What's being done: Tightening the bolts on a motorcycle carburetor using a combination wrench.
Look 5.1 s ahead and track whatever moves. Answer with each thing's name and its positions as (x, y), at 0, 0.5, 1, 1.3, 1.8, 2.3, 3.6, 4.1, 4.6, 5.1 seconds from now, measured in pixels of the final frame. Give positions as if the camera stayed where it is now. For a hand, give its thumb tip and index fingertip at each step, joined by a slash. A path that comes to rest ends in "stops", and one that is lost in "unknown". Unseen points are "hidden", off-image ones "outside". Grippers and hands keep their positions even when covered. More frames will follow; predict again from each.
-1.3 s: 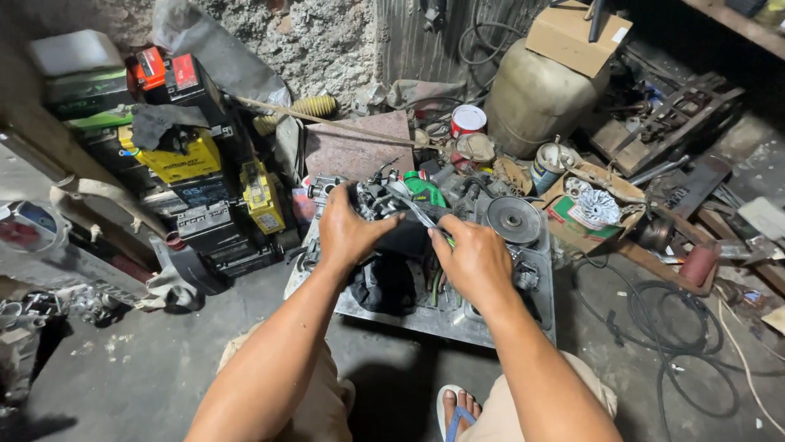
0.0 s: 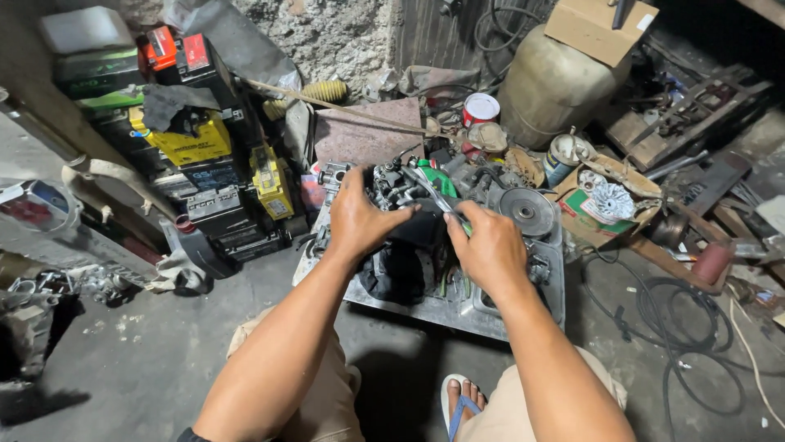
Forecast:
right hand: (451, 219)/(457, 213) (448, 220)/(453, 215) (447, 230)/(451, 225) (448, 223)/(451, 218) (455, 219)/(456, 218) (447, 229)/(451, 229) (449, 223)/(455, 220) stops

